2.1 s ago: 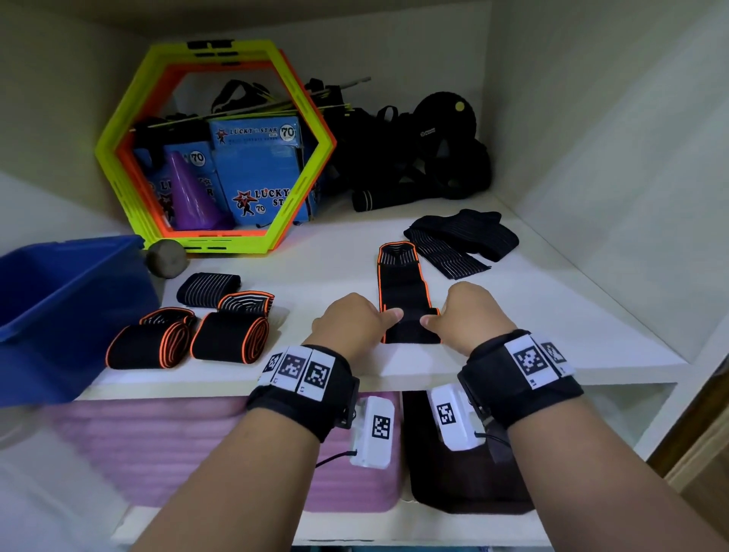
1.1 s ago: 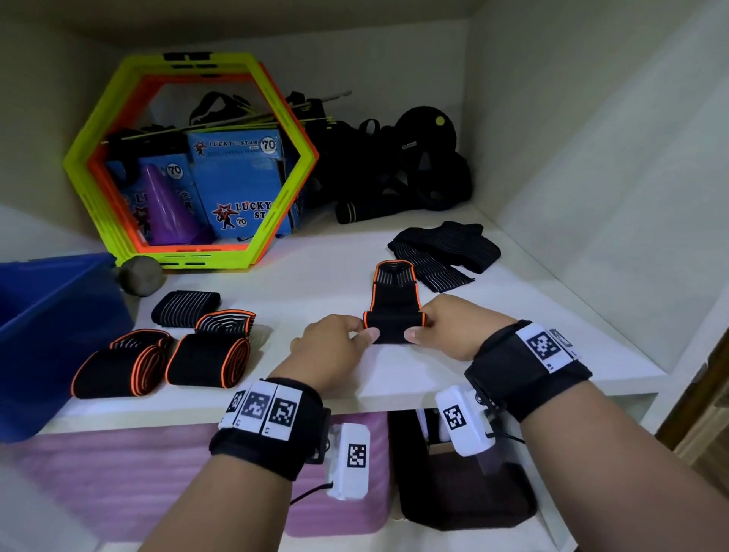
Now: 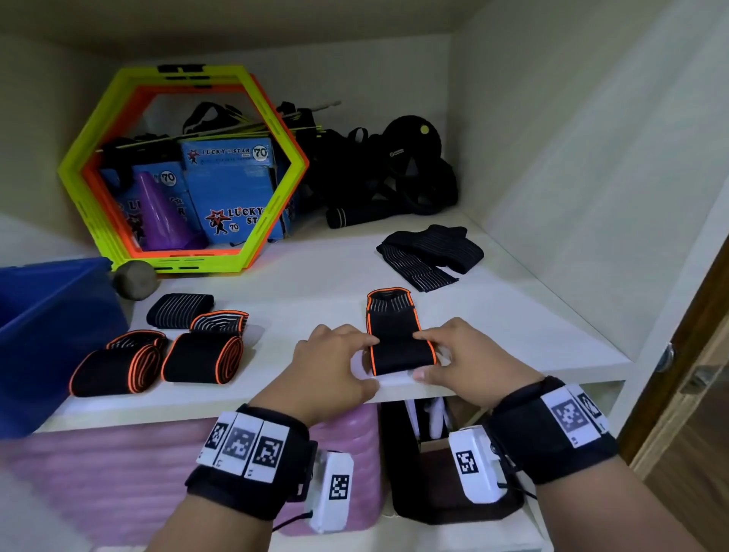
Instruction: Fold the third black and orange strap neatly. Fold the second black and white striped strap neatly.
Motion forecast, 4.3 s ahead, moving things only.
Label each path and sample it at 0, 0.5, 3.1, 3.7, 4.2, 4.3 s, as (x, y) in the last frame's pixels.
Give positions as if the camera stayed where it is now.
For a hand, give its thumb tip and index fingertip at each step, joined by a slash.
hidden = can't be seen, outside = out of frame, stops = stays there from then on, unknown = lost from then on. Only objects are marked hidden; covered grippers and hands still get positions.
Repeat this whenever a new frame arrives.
black strap with orange edges: (396, 335) (405, 342) (266, 304) stops
black and white striped strap: (443, 246) (443, 246) (454, 230) (459, 238) (483, 266) (481, 267)
left hand: (377, 379)/(381, 340) (382, 336)/(369, 373) (431, 282)/(427, 277) (412, 294)/(410, 296) (419, 323)/(412, 309) (418, 312)/(408, 310)
right hand: (412, 376)/(411, 334) (419, 332)/(458, 357) (473, 260)/(475, 252) (468, 288)/(477, 271) (511, 299)/(509, 299) (498, 297)/(505, 294)

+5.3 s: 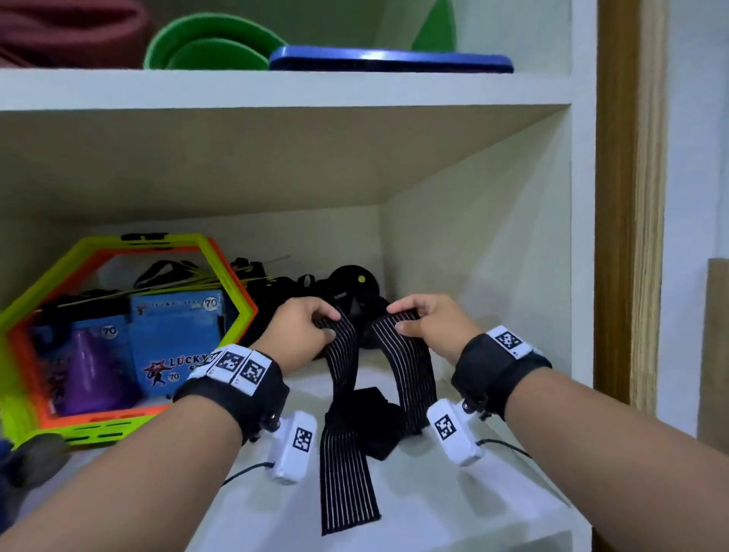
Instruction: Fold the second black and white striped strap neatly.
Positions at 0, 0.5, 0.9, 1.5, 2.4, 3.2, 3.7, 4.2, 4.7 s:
black and white striped strap: (404, 364) (360, 363) (349, 369) (353, 379) (342, 353) (354, 271) (380, 295) (347, 318) (273, 464)
left hand: (329, 332)/(338, 320) (315, 313)/(336, 312) (318, 332)/(317, 311) (312, 336)/(309, 318) (307, 295)/(320, 259) (311, 236)/(312, 213) (348, 227)/(356, 204) (304, 242)/(316, 212) (262, 334)/(277, 325)
right hand: (399, 334)/(388, 317) (335, 325)/(357, 306) (322, 327)/(339, 310) (340, 315)/(338, 309) (362, 407)/(359, 396) (405, 312)/(396, 309) (403, 352)/(398, 350) (370, 365)/(383, 372) (289, 546)/(290, 499)

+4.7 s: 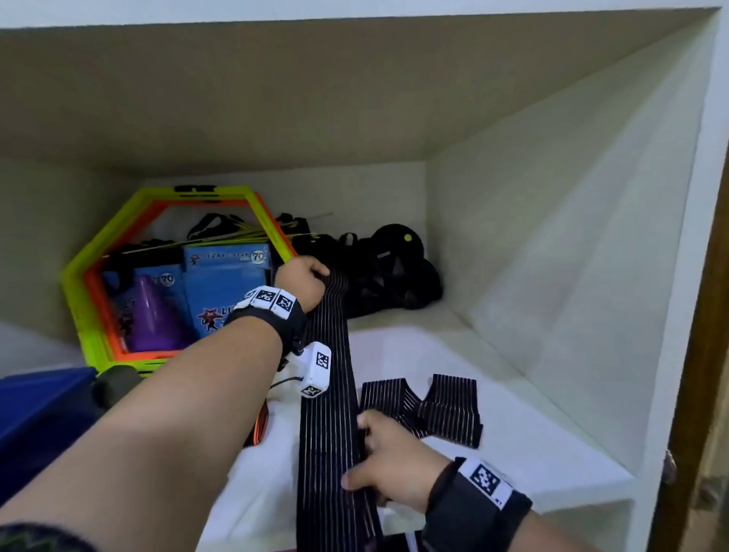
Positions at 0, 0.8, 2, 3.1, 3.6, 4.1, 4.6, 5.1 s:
black and white striped strap: (328, 410) (374, 426) (354, 431) (352, 432) (356, 433) stops
left hand: (314, 287)/(328, 279) (338, 340)/(338, 347) (331, 461)/(337, 458) (338, 467)/(324, 498) (346, 480)/(340, 488) (353, 513)/(343, 488) (340, 478)/(332, 510) (346, 463)/(313, 504)
right hand: (347, 484)/(347, 442) (398, 448)/(397, 432) (396, 467)/(386, 450) (376, 472)/(395, 491) (372, 489)/(378, 469) (379, 485)/(383, 483) (383, 467)/(417, 499) (382, 459)/(416, 493)

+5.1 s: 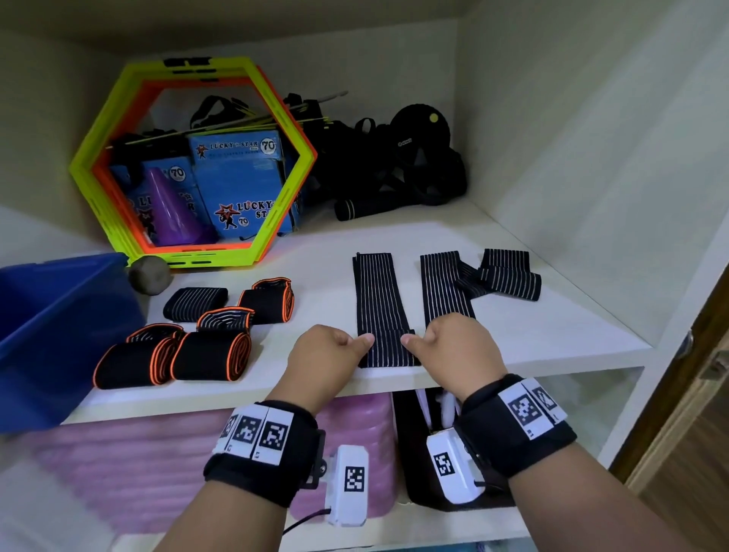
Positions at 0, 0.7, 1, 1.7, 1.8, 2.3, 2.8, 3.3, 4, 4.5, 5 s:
black and white striped strap: (380, 311) (377, 313) (383, 314) (384, 320) (384, 321) (377, 328) (375, 331) (372, 329) (373, 338) (363, 336) (344, 344)
left hand: (370, 333)/(341, 364) (344, 362)/(363, 341) (362, 341)/(357, 363) (366, 359)/(365, 344) (373, 378)/(365, 345) (355, 337)/(342, 370) (352, 344)/(360, 338) (350, 350)/(357, 357) (344, 361)/(365, 347) (360, 370)/(337, 316) (335, 352)/(343, 325)
right hand: (404, 331)/(436, 357) (398, 368)/(404, 333) (402, 327)/(429, 357) (395, 372)/(401, 338) (400, 369)/(401, 334) (408, 330)/(431, 361) (410, 332)/(399, 332) (401, 341)/(417, 348) (381, 309)/(398, 315) (363, 352)/(358, 305) (361, 341)/(349, 290)

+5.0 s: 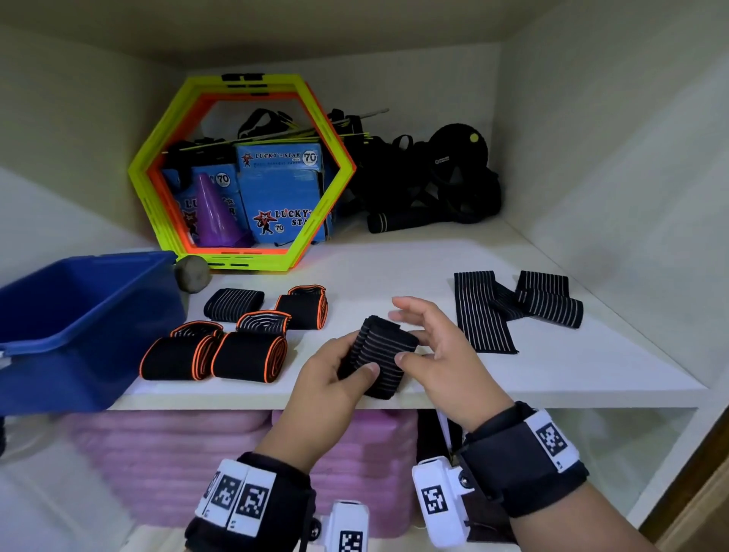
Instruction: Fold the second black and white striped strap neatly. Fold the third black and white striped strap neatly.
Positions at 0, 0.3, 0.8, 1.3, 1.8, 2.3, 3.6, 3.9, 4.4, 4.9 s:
black and white striped strap: (379, 356) (374, 359) (339, 358) stops
black and white striped strap: (508, 302) (508, 302) (508, 302) (508, 302) (508, 302) (503, 305) (484, 313) (474, 319) (477, 322) (501, 321)
left hand: (373, 364)/(382, 337) (367, 346)/(351, 334) (274, 353)/(274, 338) (307, 296)/(304, 287) (296, 308)/(302, 296) (439, 313)/(443, 296) (480, 202)/(486, 206) (470, 199)/(483, 204) (482, 196)/(495, 206) (495, 205)/(513, 204)
right hand: (399, 355)/(391, 303) (396, 355)/(391, 320) (356, 357)/(352, 339) (369, 340)/(366, 325) (457, 364)/(457, 353) (543, 318)/(540, 311) (546, 255)/(542, 219) (556, 242)/(554, 234) (566, 286)/(557, 234) (579, 204)/(593, 230)

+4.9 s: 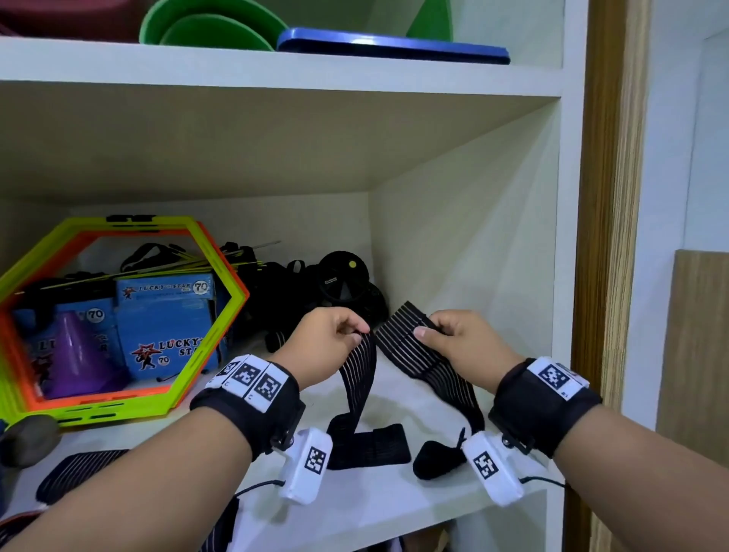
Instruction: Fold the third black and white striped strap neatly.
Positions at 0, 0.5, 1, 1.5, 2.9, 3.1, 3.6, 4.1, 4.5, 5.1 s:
black and white striped strap: (382, 438) (402, 395) (400, 416) (391, 429) (369, 379) (366, 408) (372, 442) (362, 426) (364, 425) (371, 424)
left hand: (356, 335)/(369, 333) (350, 303)/(364, 323) (355, 327)/(367, 323) (350, 336)/(368, 321) (333, 277)/(342, 246) (325, 293)/(332, 269) (334, 347)/(330, 331) (326, 347)/(330, 338) (339, 360)/(343, 357) (372, 498)/(369, 469)
right hand: (414, 331)/(428, 350) (393, 336)/(385, 353) (379, 356)/(377, 373) (378, 360)/(395, 339) (363, 432)/(359, 407) (370, 485)/(366, 454) (401, 490)/(390, 465) (393, 478)/(394, 454) (401, 473)/(405, 458) (403, 477)/(393, 451)

